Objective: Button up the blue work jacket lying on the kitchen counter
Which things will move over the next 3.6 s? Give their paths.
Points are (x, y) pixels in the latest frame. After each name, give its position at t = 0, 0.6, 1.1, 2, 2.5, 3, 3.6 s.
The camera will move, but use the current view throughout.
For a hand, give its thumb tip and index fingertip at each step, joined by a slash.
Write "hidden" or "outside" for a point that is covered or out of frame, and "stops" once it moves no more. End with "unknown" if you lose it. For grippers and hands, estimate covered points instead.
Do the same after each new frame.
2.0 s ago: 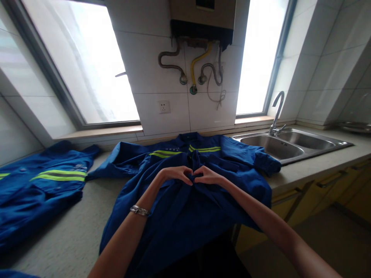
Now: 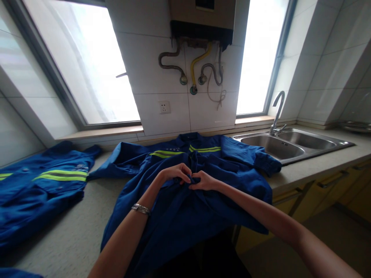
blue work jacket with reflective stripes: (188, 197) (188, 197) (187, 195) (187, 201) (193, 201) (190, 205) (199, 186)
left hand: (190, 183)/(191, 182) (186, 179)/(188, 178) (179, 157)/(179, 162) (183, 168)/(178, 174) (178, 161)/(176, 171) (181, 170)/(178, 179) (184, 101)/(190, 91)
right hand: (190, 189)/(189, 185) (193, 184)/(194, 183) (202, 151)/(196, 160) unknown

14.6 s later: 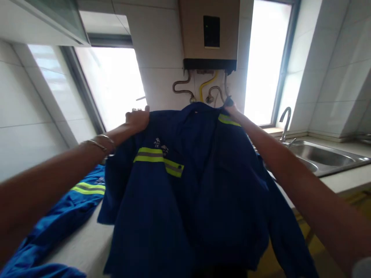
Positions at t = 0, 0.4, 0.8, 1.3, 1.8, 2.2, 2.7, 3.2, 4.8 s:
blue work jacket with reflective stripes: (191, 189) (197, 211) (200, 211) (200, 211) (199, 212) (198, 213) (200, 212) (200, 212) (198, 200)

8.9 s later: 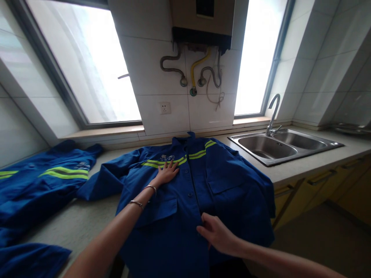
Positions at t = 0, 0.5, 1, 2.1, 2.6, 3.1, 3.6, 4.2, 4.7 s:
right hand: (196, 230)/(201, 232) (199, 219)/(210, 229) (209, 209)/(205, 203) (271, 205)/(267, 200) unknown

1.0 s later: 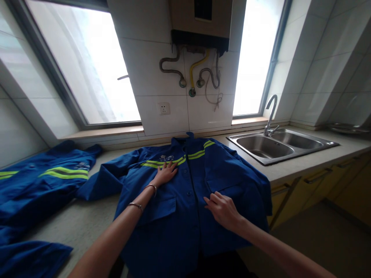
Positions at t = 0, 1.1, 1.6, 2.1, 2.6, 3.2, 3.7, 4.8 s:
right hand: (207, 207)/(203, 201) (267, 202)/(263, 198) unknown

